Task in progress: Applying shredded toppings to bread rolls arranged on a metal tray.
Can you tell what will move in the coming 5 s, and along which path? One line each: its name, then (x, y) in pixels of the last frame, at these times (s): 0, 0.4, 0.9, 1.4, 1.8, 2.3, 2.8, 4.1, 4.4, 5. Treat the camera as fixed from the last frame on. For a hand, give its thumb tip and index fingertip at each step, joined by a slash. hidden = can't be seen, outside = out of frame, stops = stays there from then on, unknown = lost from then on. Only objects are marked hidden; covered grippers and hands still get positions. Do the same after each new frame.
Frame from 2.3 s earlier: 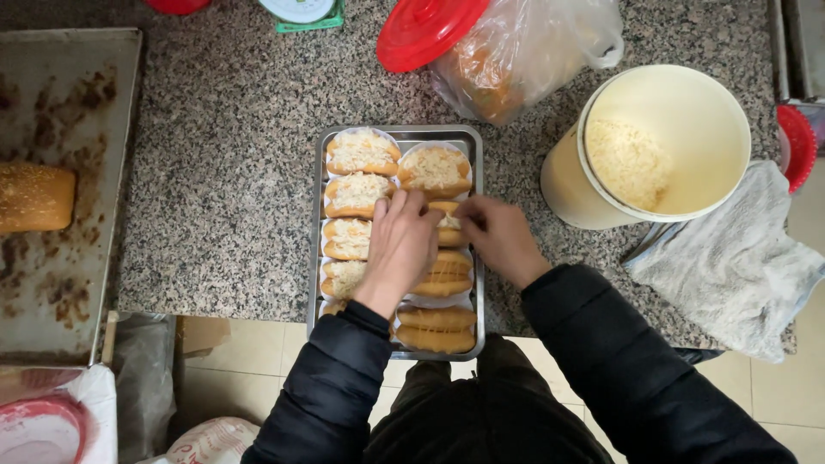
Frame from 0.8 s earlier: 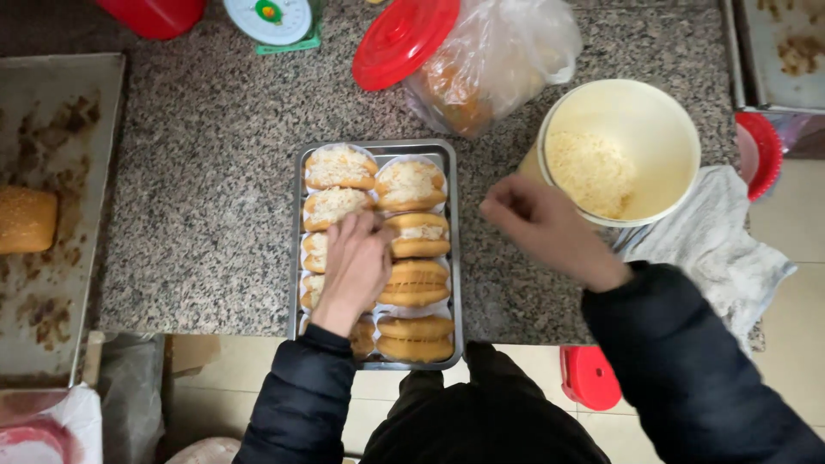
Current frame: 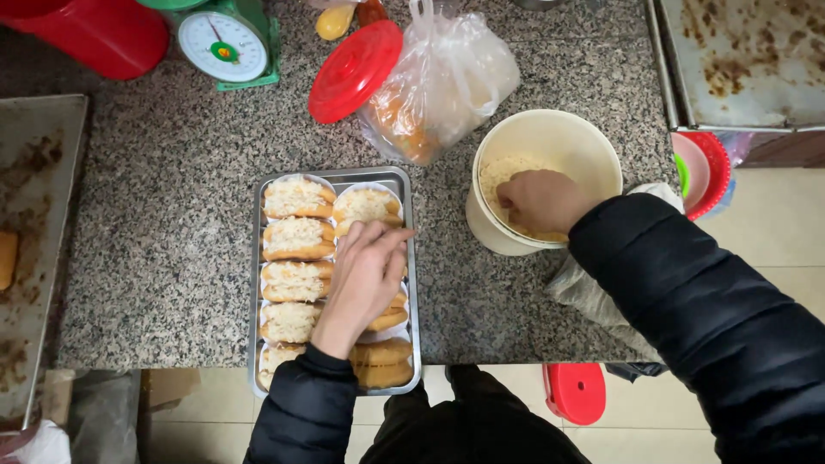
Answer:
clump of pale shredded topping: hidden hidden hidden (530, 152) (538, 155) (393, 195) (375, 240) (394, 246) (399, 248) (388, 250)
left hand: (398, 252)/(415, 238) (396, 257)/(410, 245) (393, 261)/(403, 250) (394, 259)/(405, 246) (380, 254)/(391, 241) (346, 226)/(348, 196) (352, 247)/(359, 241) (370, 248)/(365, 249) (378, 244)/(373, 247) (338, 249)/(340, 248)
right hand: (512, 219)/(507, 207) (523, 180)/(512, 164) (515, 222)/(512, 214) (531, 165)/(526, 141) (526, 163)/(521, 152) (374, 207)/(371, 196) (368, 239)/(365, 233) (396, 245)/(392, 237) (400, 244)/(398, 238) (396, 239)/(408, 236)

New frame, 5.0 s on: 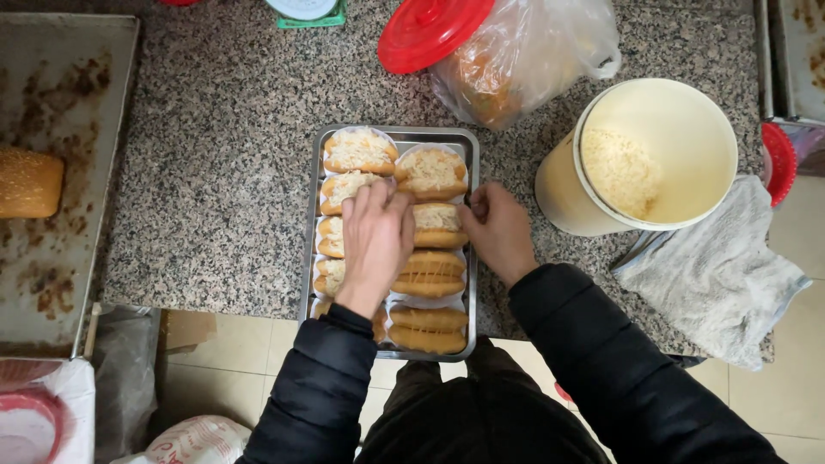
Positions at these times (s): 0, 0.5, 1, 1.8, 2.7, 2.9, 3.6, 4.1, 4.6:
clump of pale shredded topping: hidden hidden hidden hidden (622, 140) (606, 143) (628, 136) (644, 132) (448, 183)
left hand: (406, 210)/(408, 209) (406, 232)/(417, 217) (446, 220)/(459, 202) (505, 223)/(515, 212) (499, 230)/(507, 219) (478, 235)/(487, 221) (482, 238)/(493, 225) (481, 235)/(490, 220) (448, 200)/(447, 168)
right hand: (464, 206)/(474, 204) (470, 202)/(478, 205) (529, 186)/(528, 183) (613, 145)/(607, 139) (639, 129)/(627, 120) (624, 130)/(617, 119) (625, 140)/(621, 139) (647, 134)/(644, 120) (453, 182)/(453, 171)

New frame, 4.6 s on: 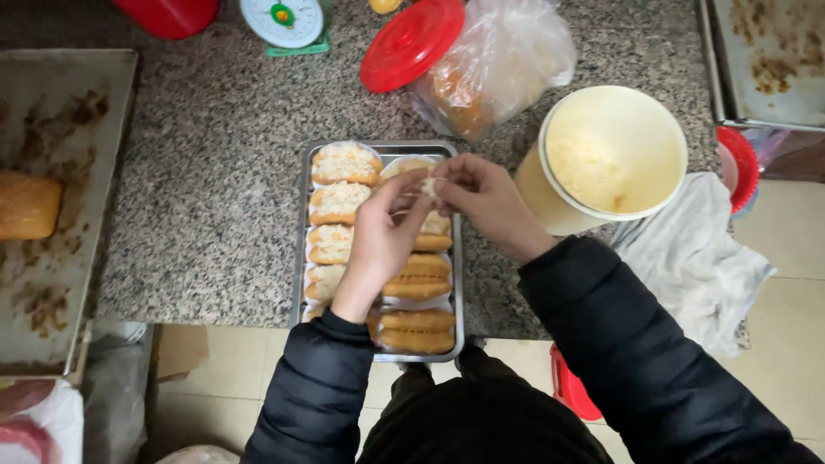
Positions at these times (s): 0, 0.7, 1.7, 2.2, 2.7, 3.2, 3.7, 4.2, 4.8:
clump of pale shredded topping: (429, 188) (413, 229) (429, 229) (433, 228) (438, 223) (420, 225) stops
left hand: (429, 202)/(427, 172) (400, 239)/(406, 235) (411, 245)/(420, 240) (425, 250)/(427, 245) (434, 247)/(437, 246) (389, 236)/(396, 229) (391, 258)/(404, 245) (384, 260)/(396, 238) (388, 260)/(399, 238)
right hand: (433, 186)/(434, 176) (425, 234)/(421, 228) (446, 236)/(439, 224) (446, 231)/(442, 222) (450, 237)/(446, 225) (475, 215)/(464, 210) (458, 231)/(446, 227) (448, 241)/(432, 227) (471, 250)/(459, 236)

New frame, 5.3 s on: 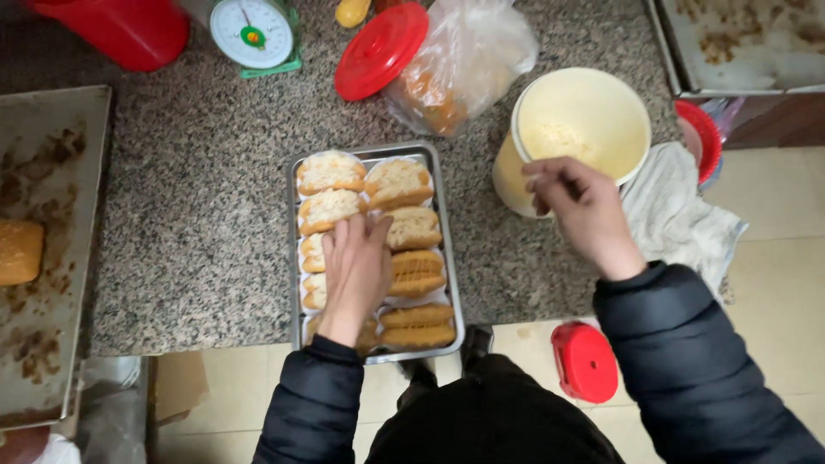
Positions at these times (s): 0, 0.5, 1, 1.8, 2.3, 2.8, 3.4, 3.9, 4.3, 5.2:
clump of pale shredded topping: hidden (551, 136) (542, 106) (431, 213) (406, 258) (410, 271) (412, 272) (422, 269) hidden hidden
left hand: (381, 251)/(390, 225) (447, 240)/(446, 219) (456, 247)/(450, 230) (424, 236)/(424, 196) (404, 263)/(406, 249) (395, 276)/(402, 270) (387, 292)/(399, 281) (403, 286)/(416, 276) (420, 273)/(426, 269) (446, 262)/(455, 251)
right hand: (540, 183)/(525, 169) (547, 143)/(542, 135) (542, 113)/(534, 103) (447, 207)/(441, 198) (413, 265)/(412, 249) (423, 262)/(415, 262) (431, 261)/(424, 259) (449, 242)/(447, 236) (517, 173)/(513, 166) (552, 135)/(556, 133)

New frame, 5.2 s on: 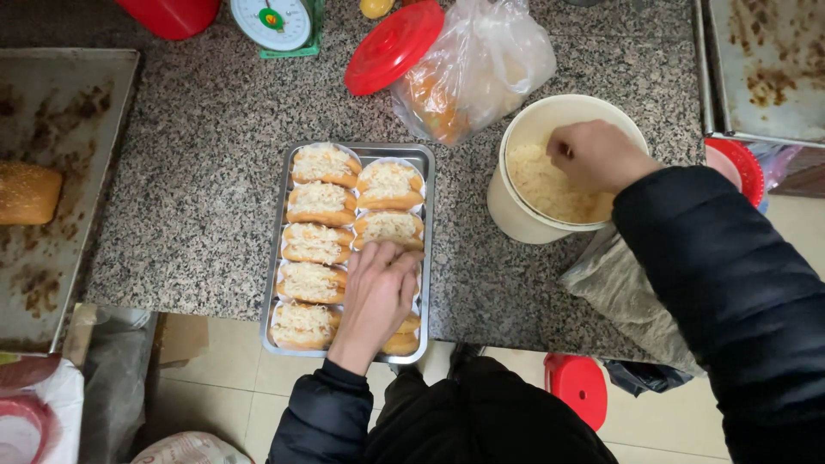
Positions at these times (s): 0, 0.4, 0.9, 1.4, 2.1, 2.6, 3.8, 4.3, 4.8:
clump of pale shredded topping: hidden (535, 149) (394, 265) (380, 277) (380, 277) (378, 279) hidden hidden hidden
left hand: (410, 271)/(423, 261) (403, 265)/(416, 256) (361, 257)/(370, 239) (357, 275)/(369, 259) (359, 277)/(371, 262) (359, 278)/(369, 262) (399, 263)/(410, 249) stops
right hand: (553, 156)/(558, 153) (544, 152)/(540, 140) (414, 259)/(414, 254) (416, 268)/(414, 264) (411, 271)/(416, 267) (409, 270)/(424, 268) (560, 186)/(554, 167) (542, 158)/(545, 149) (549, 145)/(541, 122)

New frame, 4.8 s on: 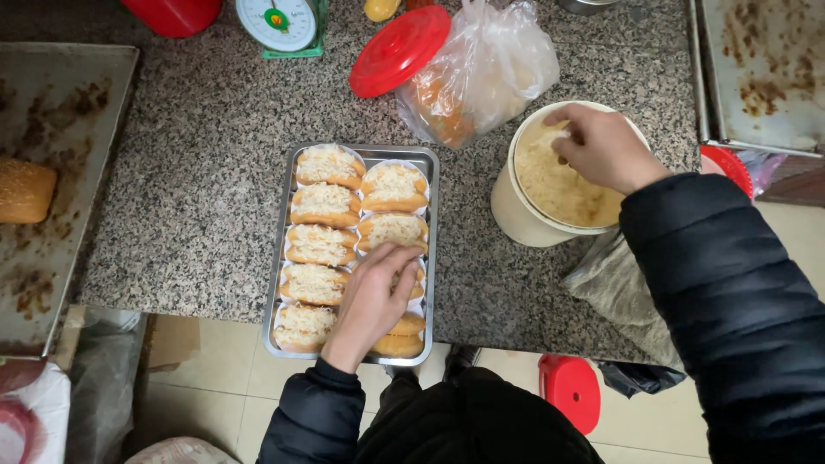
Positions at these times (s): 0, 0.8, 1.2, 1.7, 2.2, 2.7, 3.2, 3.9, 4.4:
clump of pale shredded topping: (559, 135) (568, 161) (427, 213) (377, 255) (387, 269) (387, 267) (396, 268) stops
left hand: (416, 266)/(426, 251) (389, 270)/(406, 256) (390, 247)/(394, 208) (366, 257)/(371, 247) (375, 268)/(376, 265) (377, 268)/(377, 263) (384, 264)/(377, 264) (392, 267)/(384, 266) (384, 279)/(389, 275)
right hand: (556, 149)/(547, 126) (568, 166)/(568, 156) (431, 217)/(431, 196) (389, 256)/(389, 241) (403, 267)/(397, 260) (402, 267)/(395, 251) (413, 264)/(408, 253) (417, 263)/(420, 262) (417, 266)/(423, 262)

